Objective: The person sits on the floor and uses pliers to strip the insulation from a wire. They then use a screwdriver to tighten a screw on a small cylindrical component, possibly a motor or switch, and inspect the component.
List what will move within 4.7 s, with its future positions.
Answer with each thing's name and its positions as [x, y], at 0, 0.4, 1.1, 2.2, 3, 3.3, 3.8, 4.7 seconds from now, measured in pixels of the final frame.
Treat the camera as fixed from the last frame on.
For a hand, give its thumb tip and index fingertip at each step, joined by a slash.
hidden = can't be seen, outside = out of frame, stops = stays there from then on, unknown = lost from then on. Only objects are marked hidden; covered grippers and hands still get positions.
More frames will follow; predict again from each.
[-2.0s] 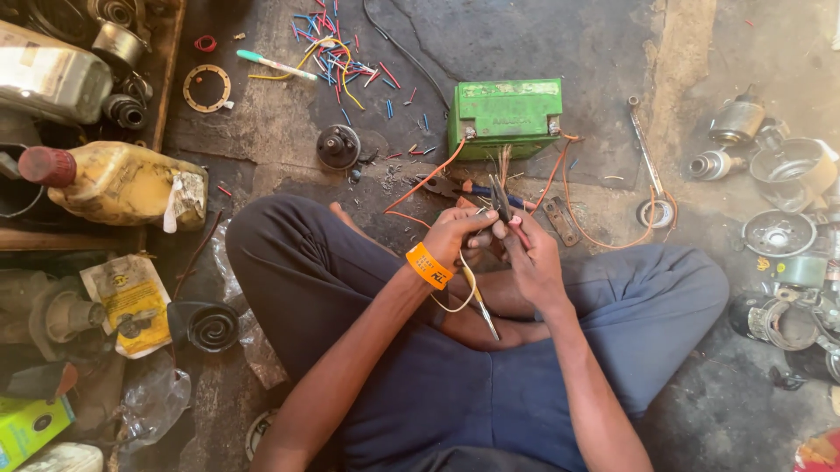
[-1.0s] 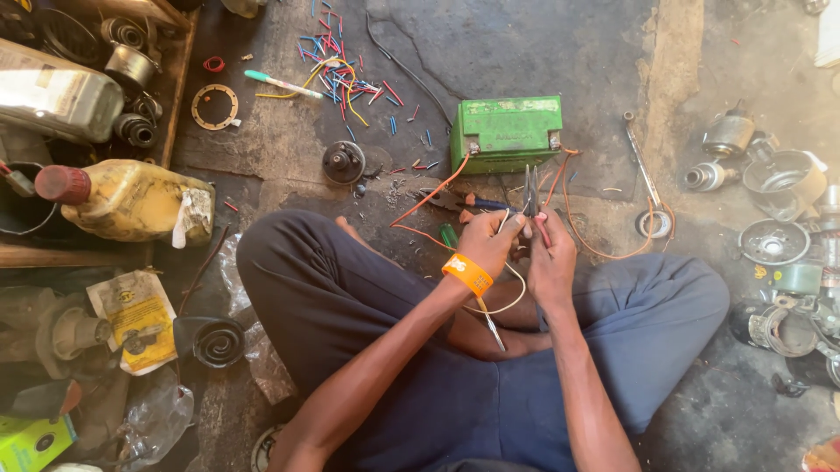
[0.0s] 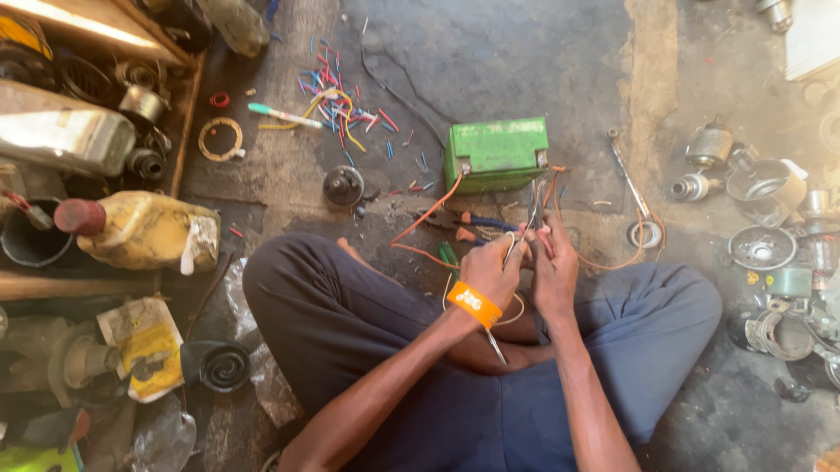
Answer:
pink-handled needle-nose pliers: [535, 222] [540, 212] [546, 211] [521, 224] [660, 212] [593, 209] [546, 208] [514, 224]
white wire with bare copper strands: [511, 244] [511, 237] [462, 268] [474, 271] [518, 327] [496, 287] [474, 187] [483, 207]
left hand: [521, 245]/[516, 254] [524, 243]/[515, 252] [472, 267]/[483, 281] [489, 268]/[497, 279] [529, 328]/[533, 339] [502, 293]/[509, 296] [486, 196]/[499, 187] [501, 220]/[503, 218]
right hand: [529, 234]/[535, 213] [540, 219]/[541, 208] [552, 222]/[540, 220] [524, 236]/[523, 220] [672, 208]/[640, 209] [595, 215]/[580, 209] [547, 223]/[534, 221] [522, 240]/[513, 225]

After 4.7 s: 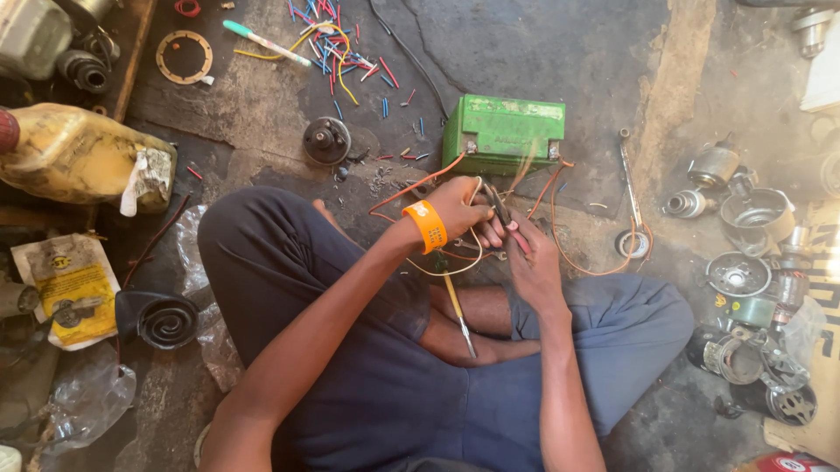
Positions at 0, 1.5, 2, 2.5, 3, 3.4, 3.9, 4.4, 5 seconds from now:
pink-handled needle-nose pliers: [505, 219] [505, 218] [504, 217] [486, 209] [486, 212] [491, 204] [494, 205] [495, 204] [491, 210]
white wire with bare copper strands: [475, 194] [476, 191] [477, 219] [463, 172] [480, 174] [471, 167] [474, 170] [469, 186] [462, 202]
left hand: [492, 211]/[493, 209] [492, 207]/[490, 190] [492, 211]/[495, 204] [482, 203]/[468, 176] [466, 209]/[472, 189] [464, 201]/[469, 181] [484, 204]/[471, 183] [486, 211]/[467, 203] [484, 217]/[462, 216]
right hand: [510, 237]/[504, 219] [496, 230]/[495, 232] [497, 237]/[495, 218] [483, 232]/[479, 226] [476, 226]/[469, 221] [484, 219]/[488, 204] [489, 221]/[491, 215] [493, 225]/[498, 212] [492, 232]/[498, 210]

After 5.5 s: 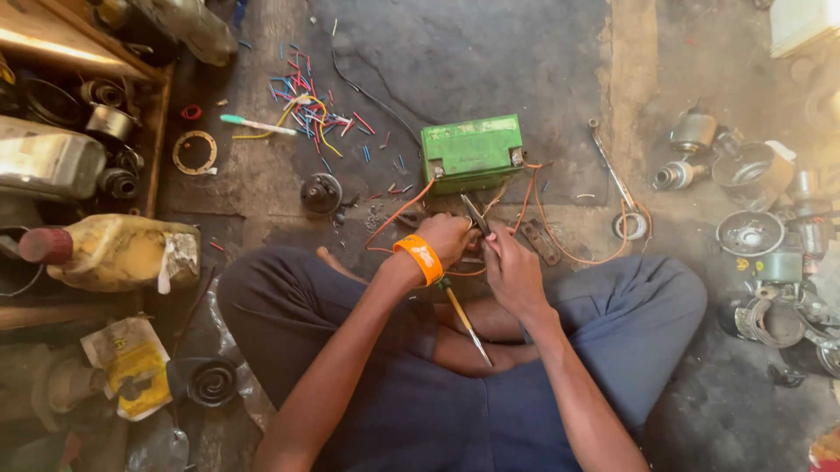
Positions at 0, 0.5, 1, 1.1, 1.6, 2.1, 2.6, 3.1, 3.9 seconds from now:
pink-handled needle-nose pliers: [482, 226] [486, 222] [484, 228] [486, 227] [485, 227] [485, 222] [496, 222] [535, 226] [466, 342]
white wire with bare copper strands: [466, 226] [467, 222] [449, 235] [450, 237] [451, 240] [464, 225] [479, 218] [400, 230] [396, 293]
left hand: [474, 233]/[464, 240] [482, 226]/[468, 240] [470, 226]/[476, 248] [471, 225]/[476, 246] [475, 226]/[481, 249] [485, 233]/[462, 230] [495, 233]/[473, 236] [348, 175]/[383, 166] [404, 288]/[422, 263]
right hand: [489, 242]/[490, 223] [488, 245]/[491, 224] [485, 248]/[479, 233] [483, 248]/[480, 235] [488, 247]/[484, 235] [487, 243]/[491, 225] [497, 242]/[504, 215] [522, 230]/[520, 230] [469, 360]/[463, 321]

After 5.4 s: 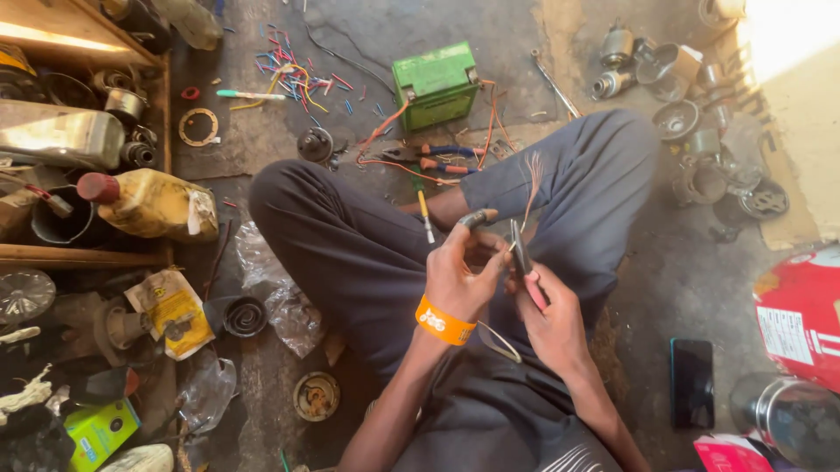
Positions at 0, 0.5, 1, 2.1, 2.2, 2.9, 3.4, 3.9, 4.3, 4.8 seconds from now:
pink-handled needle-nose pliers: [525, 269] [513, 266] [525, 265] [528, 167] [522, 157] [503, 164] [506, 182] [668, 92] [508, 216] [481, 227]
white wire with bare copper strands: [499, 269] [497, 266] [516, 259] [516, 220] [512, 200] [470, 173] [474, 185] [471, 291] [461, 224] [459, 234]
left hand: [501, 252]/[491, 214] [493, 265]/[482, 225] [500, 260]/[491, 218] [524, 223]/[535, 253] [517, 184]/[533, 207] [486, 187]/[479, 189] [502, 197]/[483, 201] [484, 268]/[488, 261] [474, 221]/[478, 245] [474, 233]/[477, 256]
right hand: [516, 285]/[508, 259] [503, 287]/[497, 265] [517, 280]/[510, 250] [519, 178]/[511, 168] [507, 186]/[505, 161] [507, 182]/[502, 160] [513, 198]/[509, 180] [659, 90]/[653, 93] [526, 237]/[513, 221] [488, 243]/[478, 219]

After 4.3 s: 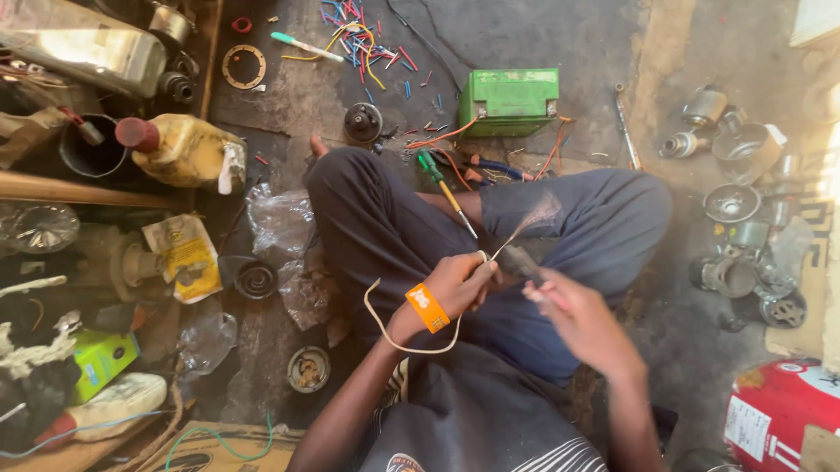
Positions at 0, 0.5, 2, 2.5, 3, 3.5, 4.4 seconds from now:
pink-handled needle-nose pliers: [528, 269] [501, 274] [482, 267] [493, 268] [488, 260] [497, 251] [493, 342]
white wire with bare copper strands: [480, 260] [476, 270] [467, 254] [469, 255] [470, 252] [474, 242] [464, 211]
left hand: [494, 263]/[490, 282] [491, 277]/[486, 294] [479, 267]/[466, 270] [483, 262]/[476, 274] [488, 270]/[473, 267] [499, 255]/[475, 258] [478, 212]/[482, 221]
right hand: [538, 297]/[531, 274] [503, 295]/[500, 266] [490, 288]/[494, 282] [502, 290]/[508, 280] [497, 281]/[505, 258] [500, 270]/[512, 249] [500, 340]/[501, 335]

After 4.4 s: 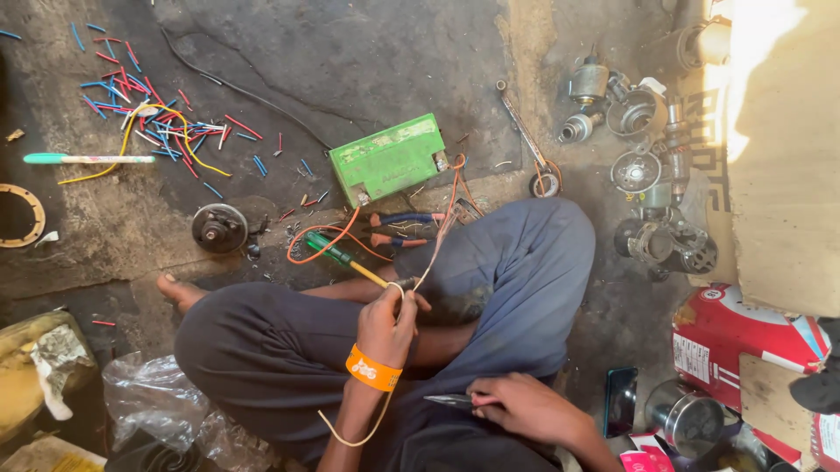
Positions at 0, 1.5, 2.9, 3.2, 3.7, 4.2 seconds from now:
pink-handled needle-nose pliers: [470, 401] [486, 409] stops
white wire with bare copper strands: [398, 294] [543, 401] [546, 440] [525, 439] [471, 448] [472, 455]
left hand: [412, 292]/[420, 296] [493, 440]/[496, 426] outside/[484, 437] [449, 456]/[455, 407] [475, 467]/[458, 442] outside/[448, 455]
right hand: [479, 412]/[477, 404] [603, 388]/[593, 393] [598, 406]/[584, 404] [557, 425]/[542, 417] [491, 437]/[489, 427] [491, 422]/[495, 412]

